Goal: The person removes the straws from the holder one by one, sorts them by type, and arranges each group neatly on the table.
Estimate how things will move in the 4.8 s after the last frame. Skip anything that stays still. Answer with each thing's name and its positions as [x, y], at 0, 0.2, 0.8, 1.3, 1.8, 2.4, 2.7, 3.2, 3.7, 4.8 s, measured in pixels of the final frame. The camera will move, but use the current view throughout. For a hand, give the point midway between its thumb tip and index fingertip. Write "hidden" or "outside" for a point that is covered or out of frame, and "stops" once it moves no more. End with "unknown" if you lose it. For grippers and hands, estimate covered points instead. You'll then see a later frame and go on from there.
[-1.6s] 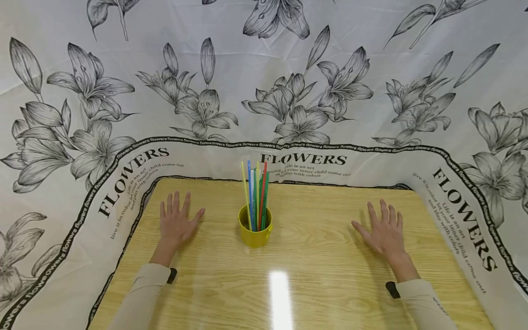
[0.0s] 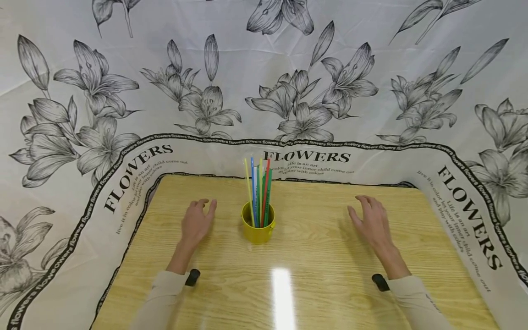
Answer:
green wrapped straw: [268, 198] [268, 198] [268, 198] [268, 198] [268, 198] [268, 198] [268, 198] [268, 198] [267, 197] [283, 192]
left hand: [222, 200] [226, 202] [236, 202] [244, 203] [253, 205] stops
right hand: [359, 203] [355, 200] [339, 195] [325, 193] [310, 192] [289, 195] [281, 196] [275, 195] [277, 196] [292, 185]

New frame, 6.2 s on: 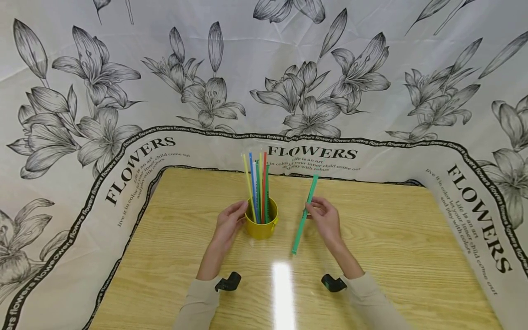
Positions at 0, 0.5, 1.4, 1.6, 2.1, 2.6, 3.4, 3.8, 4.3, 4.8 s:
green wrapped straw: [305, 214] [300, 227] [292, 233] stops
green wrapped straw: [267, 194] [267, 194] [267, 194] [267, 194] [267, 194] [267, 194] [269, 194] [274, 193] [283, 188] [296, 187]
right hand: [315, 201] [308, 212] [298, 219] [299, 217] [296, 204] [284, 191] [276, 191] [282, 189] [295, 179] [312, 174]

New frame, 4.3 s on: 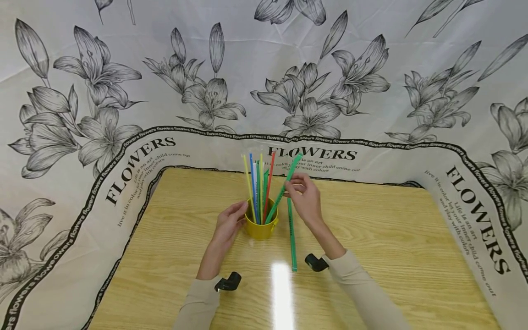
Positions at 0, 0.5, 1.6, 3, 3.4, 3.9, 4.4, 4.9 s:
green wrapped straw: [283, 189] [296, 187] [309, 224] [294, 233] stops
right hand: [295, 180] [312, 174] [320, 208] [302, 219] [301, 219] [302, 216] [299, 201] [293, 190]

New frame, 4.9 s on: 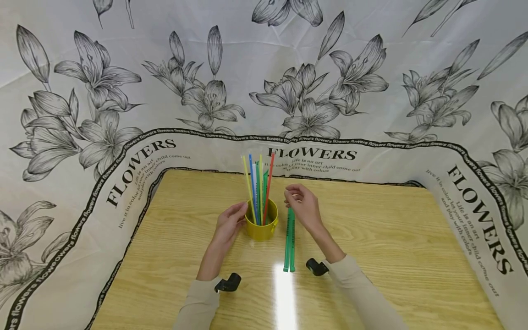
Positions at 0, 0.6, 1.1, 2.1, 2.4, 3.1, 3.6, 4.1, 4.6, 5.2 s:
green wrapped straw: [265, 196] [265, 196] [266, 196] [280, 193] [285, 191] [297, 190] [302, 206] [304, 219] [302, 227] [297, 233]
right hand: [293, 191] [282, 186] [274, 186] [294, 177] [302, 174] [316, 172] [319, 185] [318, 197] [315, 206] [308, 213]

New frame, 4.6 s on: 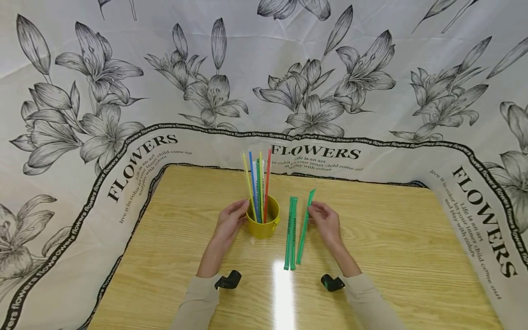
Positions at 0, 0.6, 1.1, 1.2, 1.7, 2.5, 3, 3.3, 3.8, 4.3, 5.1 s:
green wrapped straw: [305, 226] [300, 232] stops
right hand: [318, 205] [310, 211] [308, 213] [307, 213] [308, 210] [300, 192] [288, 184] [279, 182] [272, 183] [267, 186] [263, 186]

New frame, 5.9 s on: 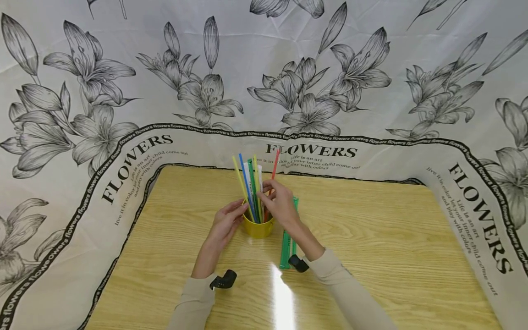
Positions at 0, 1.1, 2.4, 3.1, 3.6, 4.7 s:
white wrapped straw: [262, 192] [284, 179] [306, 207] [306, 224] [302, 229] [298, 233]
right hand: [267, 190] [295, 170] [318, 190] [316, 207] [312, 212] [307, 206]

